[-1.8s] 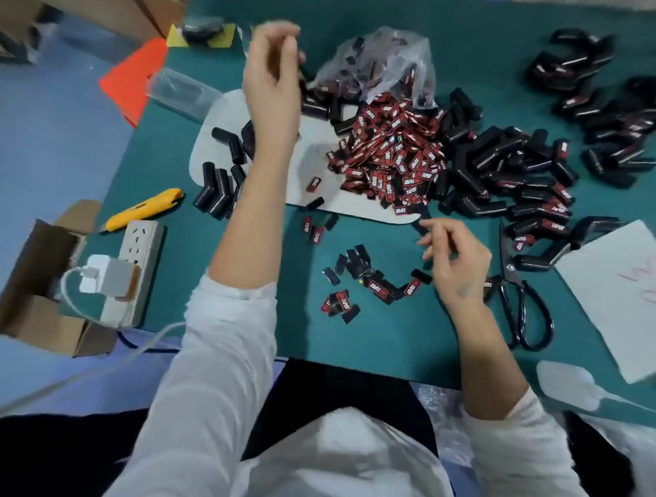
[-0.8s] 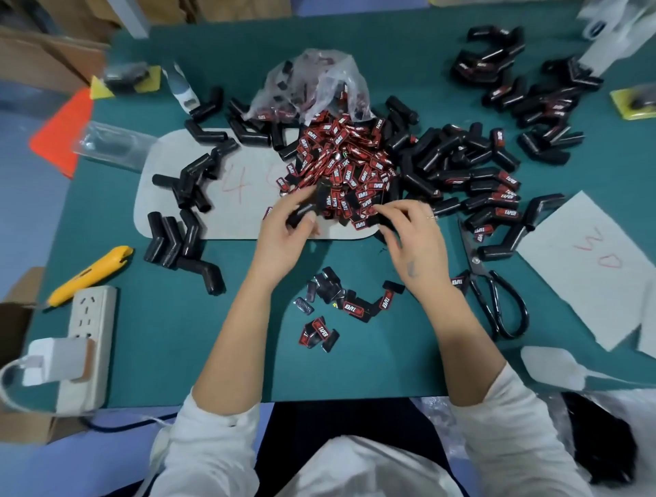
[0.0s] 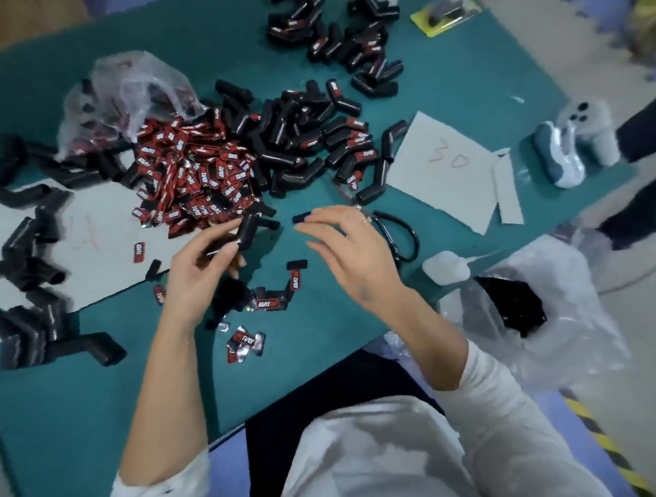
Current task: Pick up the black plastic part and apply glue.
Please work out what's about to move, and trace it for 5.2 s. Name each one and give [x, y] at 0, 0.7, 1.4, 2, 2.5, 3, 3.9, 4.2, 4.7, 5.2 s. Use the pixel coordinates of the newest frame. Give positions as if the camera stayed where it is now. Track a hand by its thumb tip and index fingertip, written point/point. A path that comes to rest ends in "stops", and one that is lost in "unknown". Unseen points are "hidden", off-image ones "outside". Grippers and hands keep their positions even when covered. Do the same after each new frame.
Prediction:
black angled plastic part: [242, 232] [237, 226] [193, 220] [204, 240] [187, 230] [184, 227] [189, 221] stops
white needle-tip glue bottle: [447, 267] [406, 223] [266, 195] [279, 189] [290, 189] [289, 188] [286, 195] stops
left hand: [234, 241]/[235, 219] [234, 239]/[231, 213] [204, 239]/[183, 234] [203, 243]/[180, 249] [186, 239]/[183, 229] [177, 235]/[174, 216] [190, 235]/[180, 212] stops
right hand: [319, 231]/[310, 218] [395, 232]/[412, 218] [262, 195]/[257, 176] [272, 188]/[280, 177] [276, 193]/[289, 174] [275, 192]/[288, 176] [276, 202]/[282, 181] stops

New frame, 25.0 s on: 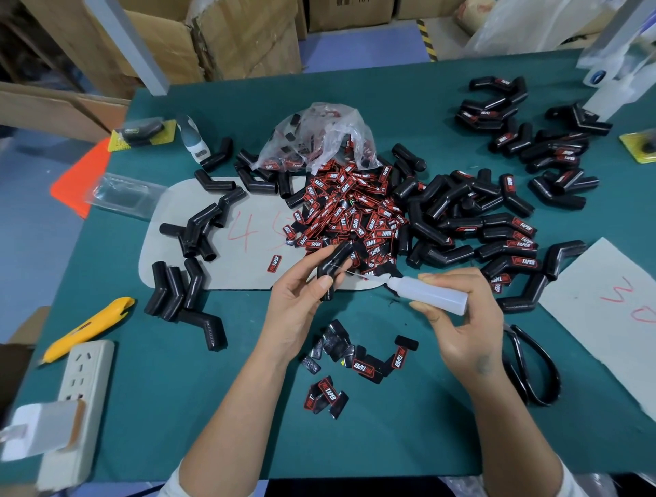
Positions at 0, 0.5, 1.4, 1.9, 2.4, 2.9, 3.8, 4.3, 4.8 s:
white needle-tip glue bottle: [430, 294] [433, 293] [438, 292] [438, 291] [436, 293] [438, 292] [433, 295] [465, 272] [430, 269]
right hand: [418, 299]/[432, 276] [420, 297]/[435, 276] [423, 295]/[440, 274] [424, 295]/[438, 275] [423, 297]/[435, 275] [425, 295]/[438, 274] [421, 298]/[436, 275] [447, 275]/[476, 261] [425, 276]/[431, 258]

